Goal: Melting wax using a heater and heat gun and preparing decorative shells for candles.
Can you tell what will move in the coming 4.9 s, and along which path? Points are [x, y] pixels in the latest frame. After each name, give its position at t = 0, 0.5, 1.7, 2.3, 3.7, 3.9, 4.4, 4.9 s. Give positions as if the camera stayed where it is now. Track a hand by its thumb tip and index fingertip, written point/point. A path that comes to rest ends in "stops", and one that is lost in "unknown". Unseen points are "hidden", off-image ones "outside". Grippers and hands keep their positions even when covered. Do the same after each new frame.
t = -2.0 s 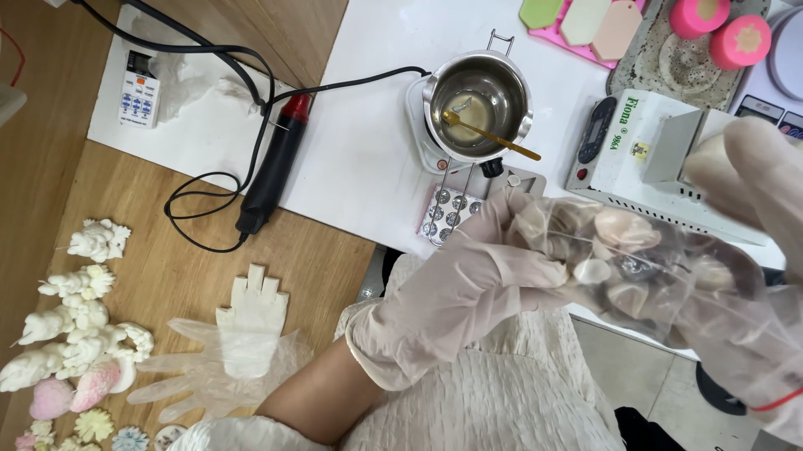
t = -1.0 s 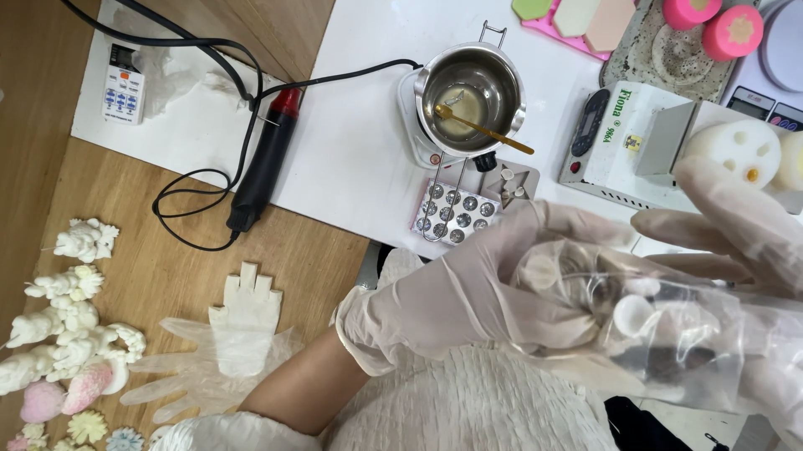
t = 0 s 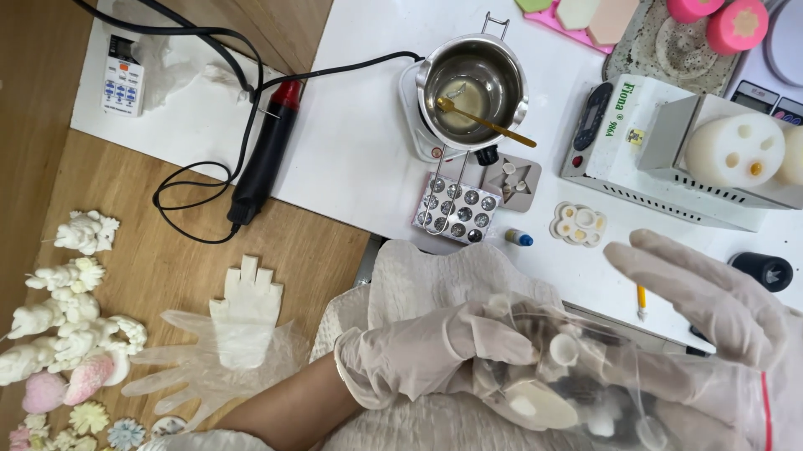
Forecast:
clear zip bag of shells: [609, 382] [584, 393] [571, 426] [578, 432] [563, 401] [552, 359] [558, 387] [551, 388]
large cream oval shell: [540, 405] [533, 431] hidden hidden hidden hidden hidden [499, 401]
left hand: [523, 355]/[559, 356] [501, 398]/[526, 363] [499, 439]/[513, 354] [507, 412]/[514, 376] [487, 382]/[513, 366] [448, 315]/[500, 323] [504, 408]/[518, 387] [494, 382]/[506, 398]
right hand: [629, 381]/[624, 281] [589, 395]/[558, 354] [562, 430]/[527, 362] [573, 412]/[559, 330] [573, 418]/[545, 345] [566, 356]/[555, 300] [520, 380]/[503, 343] [573, 391]/[517, 363]

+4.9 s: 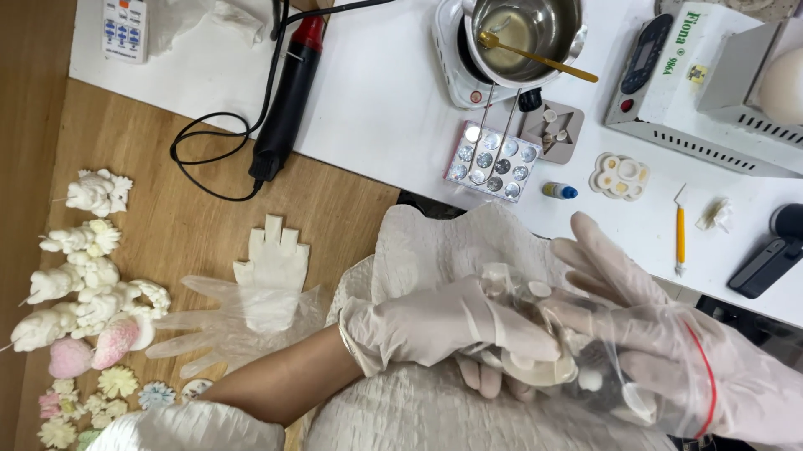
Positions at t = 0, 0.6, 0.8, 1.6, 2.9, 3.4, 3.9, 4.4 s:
clear zip bag of shells: [596, 353] [622, 332] [632, 322] [617, 316] [502, 309] [512, 310] [567, 294] [770, 277]
large cream oval shell: [537, 367] [557, 338] [562, 320] [546, 311] hidden hidden [522, 302] [675, 301]
small white shell: hidden hidden hidden hidden [591, 133] [571, 131] [711, 170] hidden
left hand: [534, 348]/[543, 363] [518, 307]/[562, 279] [540, 251]/[580, 260] [540, 242]/[580, 267] [459, 261]/[499, 273] [465, 264]/[494, 274] [500, 238]/[532, 248] [671, 178]/[724, 204]
right hand: [622, 357]/[555, 328] [651, 340]/[610, 300] [649, 255]/[623, 276] [690, 305]/[676, 278] [603, 132]/[598, 132] [579, 128]/[582, 129] [734, 184]/[719, 176] [789, 301]/[724, 205]

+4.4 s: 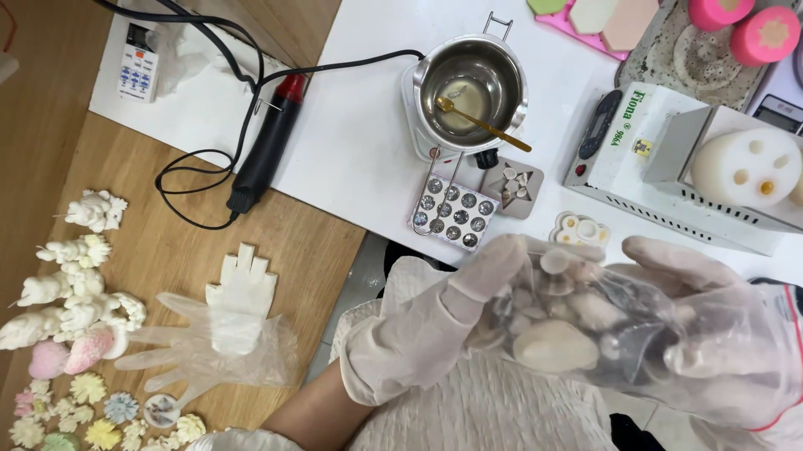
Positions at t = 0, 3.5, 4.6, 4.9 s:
clear zip bag of shells: [634, 332] [687, 345] [418, 257] [328, 209]
large cream oval shell: [555, 347] [668, 386] [381, 282] [309, 232]
left hand: [506, 238]/[586, 262] [554, 360]/[567, 283] [323, 264]/[329, 270] [263, 238]/[278, 214]
right hand: [670, 357]/[633, 259] [802, 368]/[761, 300] [439, 299]/[418, 231] [352, 213]/[338, 187]

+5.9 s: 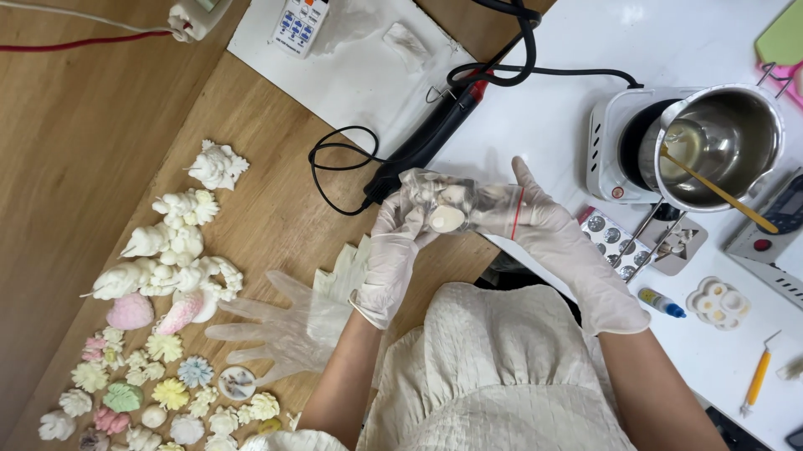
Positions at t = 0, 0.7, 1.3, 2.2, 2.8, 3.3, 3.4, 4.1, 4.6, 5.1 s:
clear zip bag of shells: [462, 207] [493, 231] [516, 218] [484, 190] [467, 188] [457, 204] [460, 204] [471, 205] stops
large cream oval shell: [444, 219] [465, 246] [499, 239] [480, 206] [509, 179] [511, 157] [511, 159] [516, 163] stops
left hand: [417, 207]/[418, 192] [444, 226]/[433, 204] [481, 226]/[468, 200] [453, 195]/[451, 174] [417, 202]/[438, 189] [395, 221]/[416, 206] [396, 222]/[417, 206] [413, 225]/[418, 219] [452, 240]/[449, 224] [444, 220]/[437, 211]
right hand: [505, 218]/[512, 171] [534, 259]/[526, 190] [528, 246]/[540, 217] [496, 211]/[508, 185] [533, 175]/[539, 174] [525, 156]/[528, 159] [528, 161]/[533, 159] [506, 210]/[500, 202] [503, 211]/[501, 202] [497, 226]/[493, 209]

